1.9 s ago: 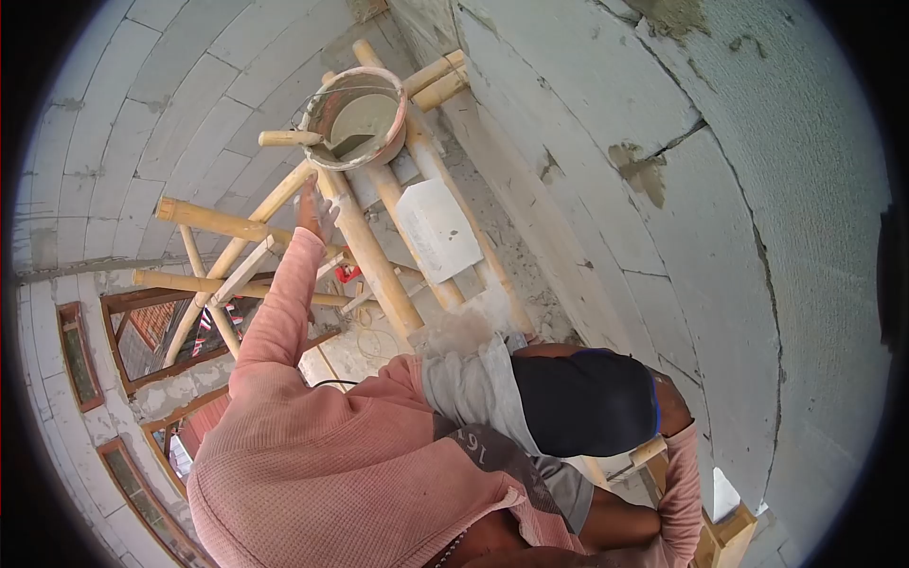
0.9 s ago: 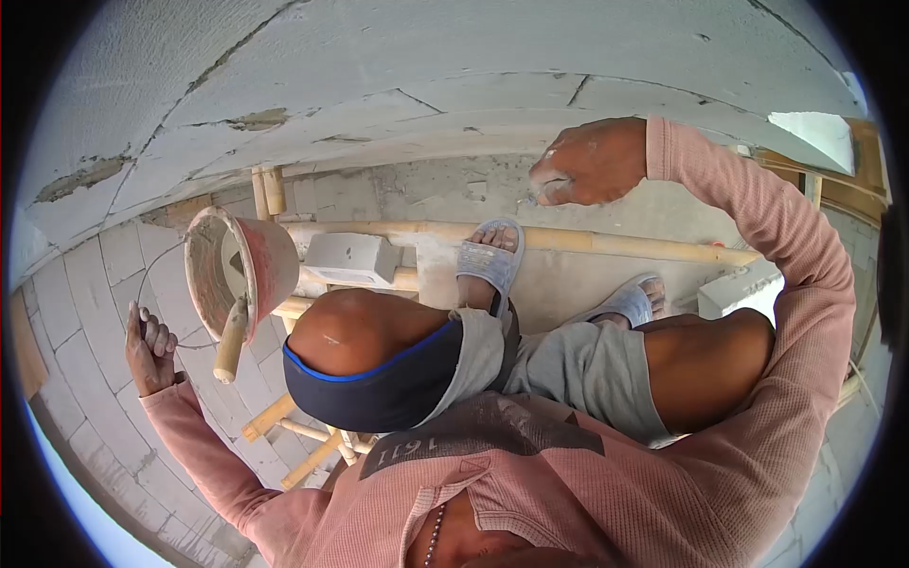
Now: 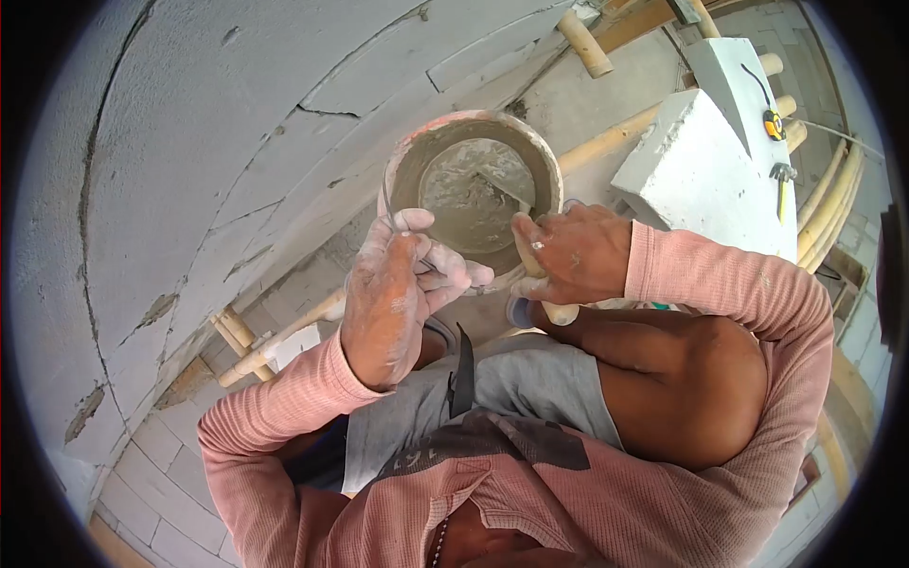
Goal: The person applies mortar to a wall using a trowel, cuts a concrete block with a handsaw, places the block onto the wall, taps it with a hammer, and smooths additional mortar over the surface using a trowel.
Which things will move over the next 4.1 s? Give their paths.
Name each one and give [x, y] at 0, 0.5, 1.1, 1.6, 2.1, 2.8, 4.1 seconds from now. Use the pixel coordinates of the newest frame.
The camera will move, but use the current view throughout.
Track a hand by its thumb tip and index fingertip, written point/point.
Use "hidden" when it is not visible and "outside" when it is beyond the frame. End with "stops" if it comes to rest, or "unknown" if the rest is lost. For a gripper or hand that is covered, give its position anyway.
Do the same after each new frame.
pink mortar bucket: [473, 199] [493, 188] [521, 199] [521, 194] [517, 196] [522, 200] [525, 197]
wooden-handled trowel: [521, 216] [555, 210] [583, 170] [594, 201] [659, 156] outside [599, 216]
left hand: [400, 220]/[432, 217] [411, 213]/[419, 209] [462, 224]/[456, 192] [424, 162]/[452, 168] [414, 161]/[448, 171] [448, 183]/[465, 183] [451, 184]/[463, 178]
right hand: [533, 287]/[533, 223] [577, 271]/[574, 225] [612, 206]/[624, 176] [653, 220]/[650, 205] [748, 188]/[717, 164] outside [686, 237]/[672, 199]

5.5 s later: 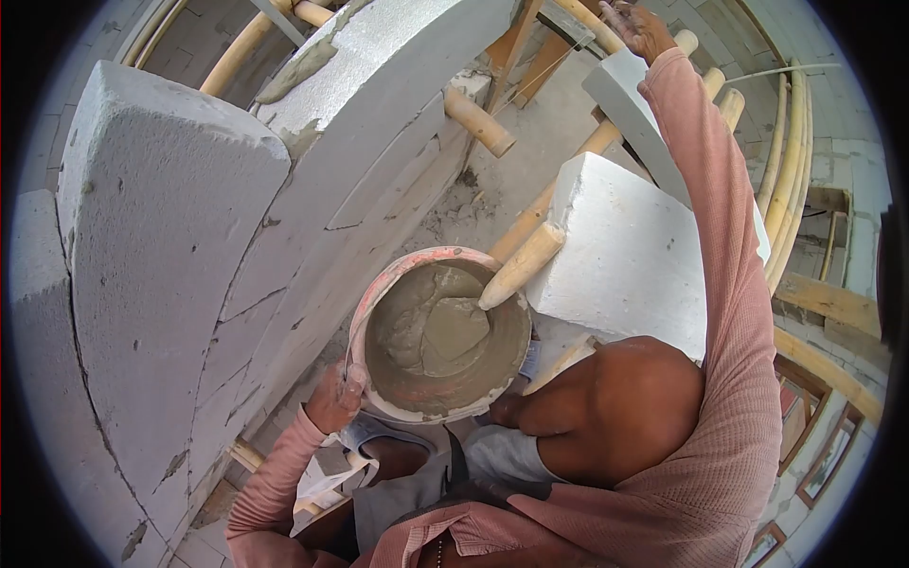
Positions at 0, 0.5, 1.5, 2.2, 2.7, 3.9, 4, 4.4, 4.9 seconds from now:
pink mortar bucket: [440, 335] [440, 332] [438, 329] [420, 347] [425, 343] stops
wooden-handled trowel: [486, 302] [486, 302] [486, 302] [473, 309] [553, 318] hidden hidden [471, 17] [478, 148]
left hand: [359, 379]/[361, 355] [364, 376]/[367, 349] [356, 364]/[354, 329] [344, 353]/[365, 329] [341, 347]/[367, 328] [352, 355]/[367, 330] [353, 358]/[367, 330] [353, 352]/[371, 326] [374, 362]/[373, 328]
right hand: outside outside [510, 242]/[503, 188] [503, 333]/[507, 325] [599, 351]/[611, 318] [556, 34]/outside [563, 23]/outside [519, 86]/[523, 32] [486, 37]/outside

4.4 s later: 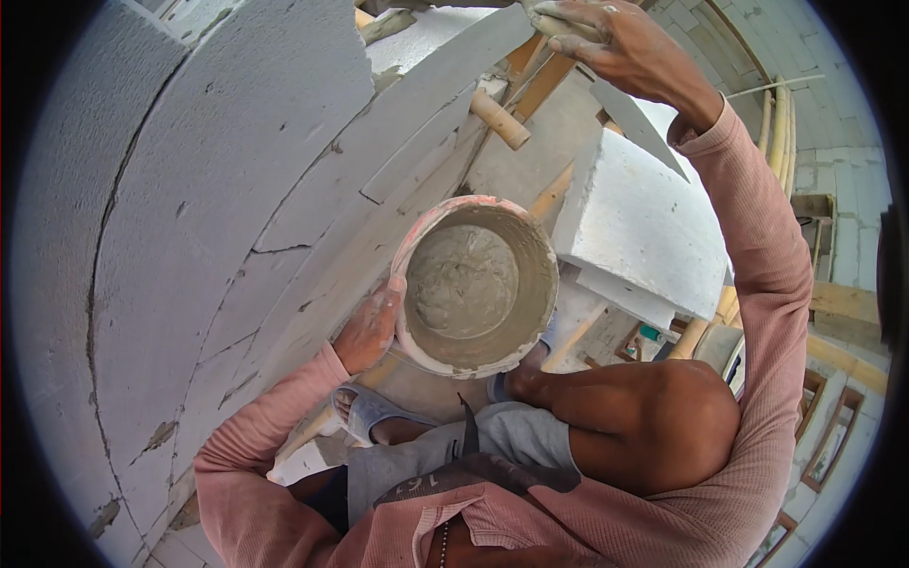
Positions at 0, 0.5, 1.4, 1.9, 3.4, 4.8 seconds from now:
pink mortar bucket: [474, 287] [472, 288] [457, 293] [389, 343] [393, 355] [390, 338]
wooden-handled trowel: [528, 11] [529, 103] [517, 282] [510, 276] [479, 311] [530, 35]
left hand: [397, 288]/[408, 275] [417, 299]/[411, 276] [410, 331]/[406, 305] [322, 378]/[328, 373] [338, 391]/[332, 371] [331, 387]/[334, 385]
right hand: [564, 61]/[563, 27] [533, 30]/[550, 2] [537, 302]/[537, 291] [553, 307]/[526, 299] [511, 349]/[513, 327] [500, 70]/[520, 58]

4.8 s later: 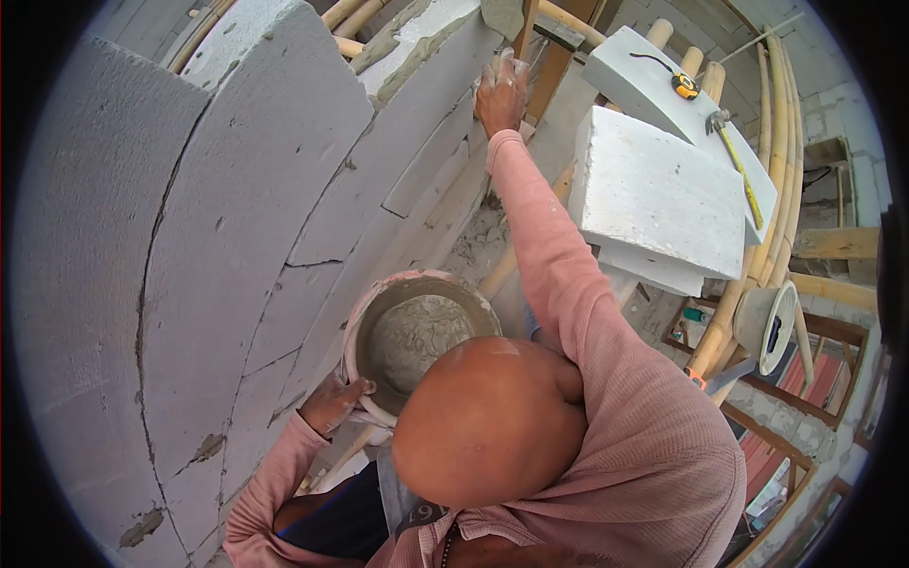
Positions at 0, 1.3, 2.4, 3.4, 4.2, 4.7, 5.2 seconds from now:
pink mortar bucket: [422, 335] [422, 339] [467, 303] [480, 312] [474, 300] [486, 289] [485, 301]
wooden-handled trowel: [504, 35] [481, 279] [544, 77] [444, 105] [536, 288] [532, 111] [432, 23]
left hand: [369, 386]/[373, 385] [378, 366]/[379, 354] [394, 347]/[398, 351] [403, 347]/[403, 352] [414, 342]/[415, 349] [405, 336]/[407, 347] [403, 336]/[405, 342]
right hand: [485, 73]/[501, 58] [523, 286]/[527, 268] [566, 108]/[528, 138] [430, 202]/[426, 181] [554, 298]/[555, 322] [530, 156]/[493, 172] [391, 131]/[391, 104]

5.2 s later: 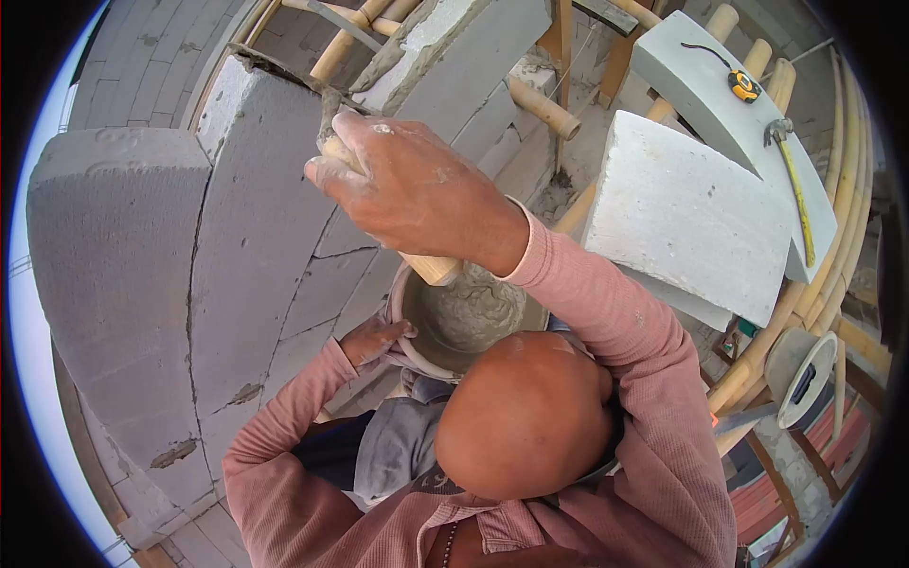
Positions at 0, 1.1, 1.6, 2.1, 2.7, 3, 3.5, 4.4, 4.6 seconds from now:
pink mortar bucket: [466, 312] [446, 312] [477, 393] [469, 368] [568, 395] stops
wooden-handled trowel: [330, 111] [478, 295] [509, 379] [506, 381] [519, 385] stops
white concrete block: [689, 216] [689, 216] [689, 216] [689, 216] [700, 221] [696, 231] [730, 253] [722, 273] [739, 224]
left hand: [409, 326]/[413, 329] [388, 347]/[398, 345] [428, 418]/[434, 409] [423, 364]/[385, 330] [632, 174]/[589, 179] [641, 162]/[623, 180] [669, 157]/[639, 215] [745, 315]/[794, 241] [754, 284]/[791, 176]
right hand: [330, 199]/[338, 167] [517, 300]/[524, 269] [513, 389]/[520, 366] [483, 428]/[513, 377] [793, 291]/[771, 300] [779, 265]/[758, 274] [832, 251]/[808, 289] [849, 340]/[826, 345] outside/[625, 519]

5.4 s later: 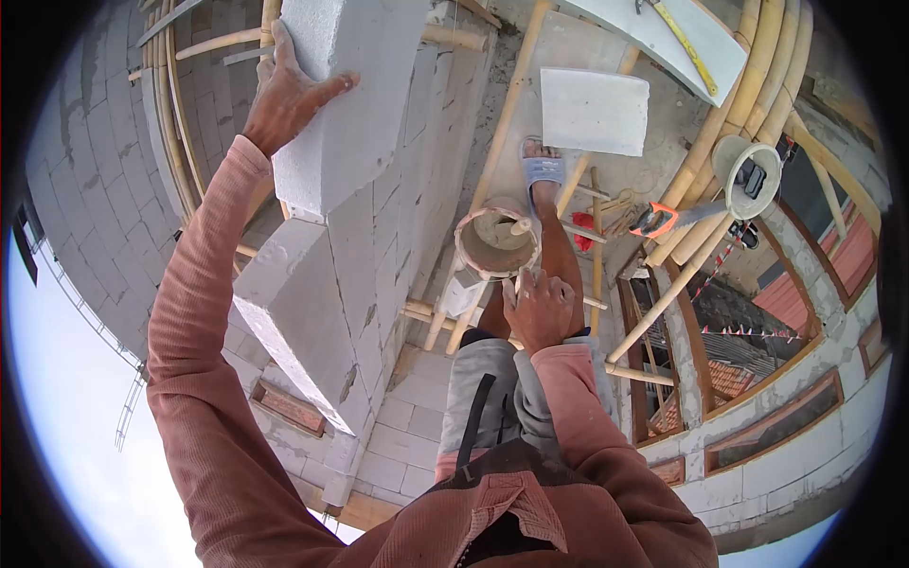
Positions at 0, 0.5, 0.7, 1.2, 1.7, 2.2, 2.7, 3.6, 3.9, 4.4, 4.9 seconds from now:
white concrete block: [345, 97] [350, 87] [351, 108] [334, 128] [292, 102] [293, 62] [277, 49] [438, 111] [476, 149] [548, 149] [599, 153]
left hand: [360, 83]/[286, 32] [360, 82]/[279, 27] [355, 95]/[288, 43] [304, 110]/[315, 74] [270, 91]/[208, 59] [283, 90]/[206, 53] [284, 87]/[203, 48] [426, 188]/[322, 114] [466, 209]/[401, 140] [501, 194]/[507, 120] [560, 157]/[620, 132]
right hand: [513, 284]/[528, 276] [514, 284]/[529, 276] [514, 286]/[530, 272] [513, 290]/[528, 276] [507, 285]/[523, 269] [509, 282]/[530, 265] [513, 273]/[532, 259] [551, 267]/[566, 260] [593, 249]/[594, 252] [642, 211]/[660, 224] [656, 206]/[654, 223]

